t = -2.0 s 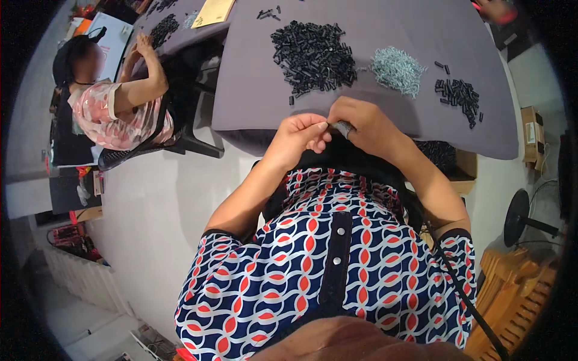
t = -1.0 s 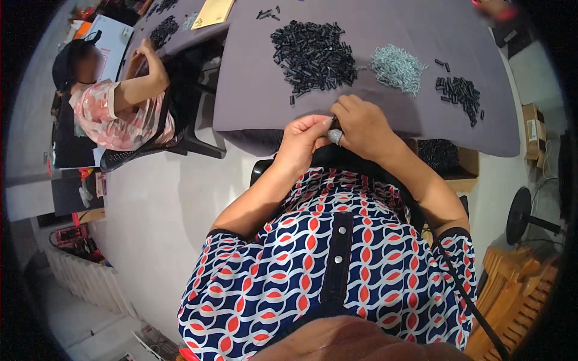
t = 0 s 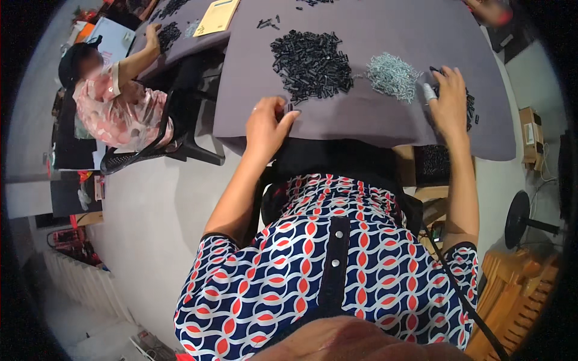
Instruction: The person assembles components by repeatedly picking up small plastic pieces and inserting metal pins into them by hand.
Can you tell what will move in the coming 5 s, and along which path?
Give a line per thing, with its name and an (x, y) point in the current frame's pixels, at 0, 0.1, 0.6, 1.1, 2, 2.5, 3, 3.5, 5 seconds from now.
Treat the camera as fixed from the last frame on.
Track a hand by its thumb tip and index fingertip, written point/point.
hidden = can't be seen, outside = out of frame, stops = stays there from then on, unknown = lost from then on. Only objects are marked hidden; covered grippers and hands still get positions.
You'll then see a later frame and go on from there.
small black plastic tube: (290, 106) (290, 106) (290, 102) (300, 107) (319, 121) (318, 125) (315, 118) (313, 119) (279, 109)
left hand: (295, 114)/(281, 106) (296, 110)/(285, 103) (286, 106)/(285, 103) (298, 110)/(300, 105) (317, 123)/(321, 119) (312, 125)/(320, 123) (312, 120)/(318, 114) (305, 112)/(312, 110) (271, 109)/(278, 111)
right hand: (431, 88)/(439, 71) (436, 89)/(447, 74) (370, 82)/(365, 72) (362, 82)/(355, 76) (331, 119)/(331, 113) (335, 125)/(333, 116) (333, 125)/(330, 115) (330, 124)/(328, 114) (305, 102)/(295, 97)

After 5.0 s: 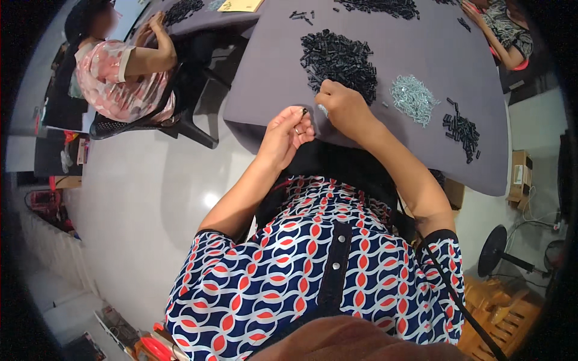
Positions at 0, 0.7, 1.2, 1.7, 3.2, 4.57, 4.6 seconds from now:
small black plastic tube: (304, 111) (328, 119) (344, 128) (342, 124) (343, 136) (347, 123) (347, 122)
left hand: (297, 110)/(304, 113) (321, 117)/(327, 119) (339, 132)/(342, 128) (337, 128)/(341, 130) (336, 132)/(342, 137) (342, 124)/(346, 125) (342, 123)/(346, 124)
right hand: (329, 106)/(321, 101) (343, 123)/(335, 117) (359, 129)/(346, 120) (352, 131)/(347, 121) (360, 133)/(352, 127) (345, 135)/(350, 121) (344, 134)/(350, 120)

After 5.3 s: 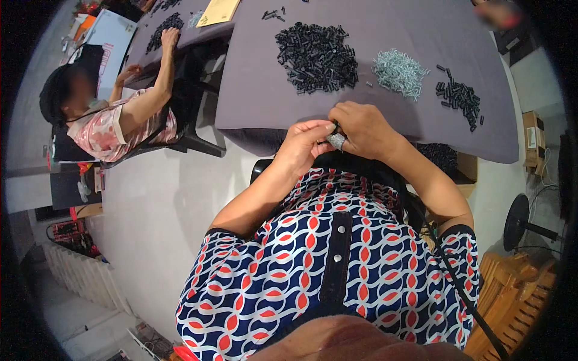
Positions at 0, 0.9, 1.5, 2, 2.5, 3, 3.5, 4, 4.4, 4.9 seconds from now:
left hand: (328, 124)/(335, 125) (309, 97)/(307, 90) (313, 95)/(313, 92) (313, 95)/(314, 90) (334, 98)/(337, 88) (374, 97)/(376, 88) (377, 95)/(375, 91) (379, 92)/(377, 87) (379, 88)/(378, 85) (380, 87)/(377, 85)
right hand: (334, 135)/(337, 121) (432, 96)/(441, 77) (374, 97)/(363, 85) (390, 104)/(380, 90) (383, 97)/(382, 90) (384, 94)/(383, 87) (386, 97)/(382, 89) (387, 95)/(386, 91) (386, 91)/(384, 86) (391, 92)/(388, 82)

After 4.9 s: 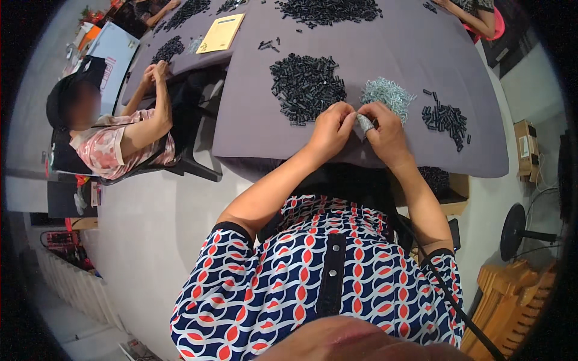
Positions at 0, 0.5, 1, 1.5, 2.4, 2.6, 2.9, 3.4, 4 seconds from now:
right hand: (366, 119)/(363, 110) (366, 115)/(363, 109) (365, 119)/(361, 113) (359, 120)/(355, 115) (355, 115)/(355, 108) (357, 118)/(357, 114) (359, 116)/(359, 113) (364, 116)/(363, 111) (372, 110)/(367, 108)

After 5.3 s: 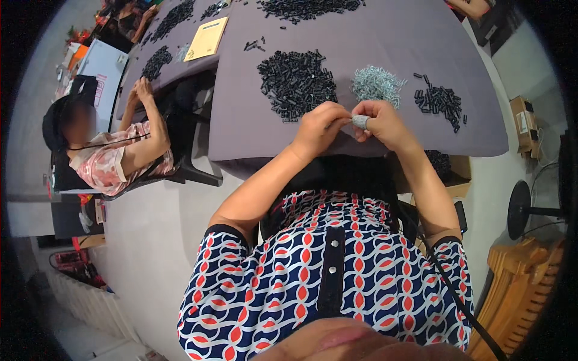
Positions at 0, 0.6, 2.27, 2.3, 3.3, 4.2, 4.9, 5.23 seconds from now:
small metal pin: (350, 118) (354, 110) (359, 115) (359, 114) (357, 115) (327, 132) (329, 140) hidden
small black plastic tube: hidden hidden (292, 105) (294, 104) (298, 126) (321, 133) (326, 141) (334, 159)
left hand: (347, 121)/(347, 115) (352, 111)/(349, 108) (291, 109)/(287, 100) (292, 108)/(289, 100) (294, 124)/(300, 120) (317, 138)/(320, 131) (324, 145)/(326, 139) (329, 162)/(333, 158)
right hand: (353, 119)/(350, 121) (357, 111)/(356, 113) (365, 127)/(364, 117) (365, 126)/(364, 117) (363, 125)/(363, 117) (340, 140)/(337, 130) (341, 144)/(337, 136) (338, 160)/(341, 157)

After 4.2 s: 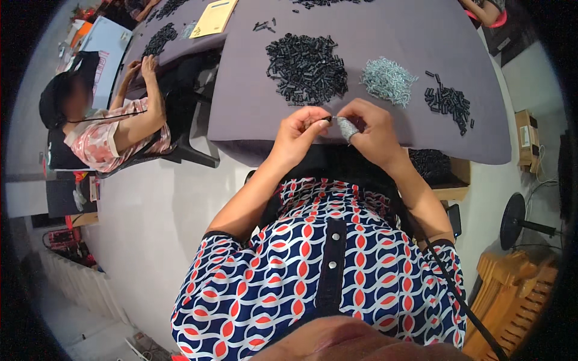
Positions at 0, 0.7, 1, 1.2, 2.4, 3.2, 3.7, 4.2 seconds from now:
small black plastic tube: (328, 118) (333, 127) (339, 147) (336, 150) (312, 118) (320, 121) (324, 128) (332, 137)
left hand: (324, 122)/(327, 116) (330, 131)/(333, 125) (334, 149)/(338, 146) (331, 149)/(336, 147) (308, 119)/(314, 117) (315, 123)/(320, 121) (318, 124)/(323, 125) (325, 131)/(330, 134)
right hand: (348, 127)/(346, 117) (349, 132)/(344, 122) (343, 148)/(346, 146) (340, 149)/(342, 147) (345, 114)/(343, 104) (329, 123)/(323, 117) (341, 128)/(331, 121) (349, 137)/(335, 130)

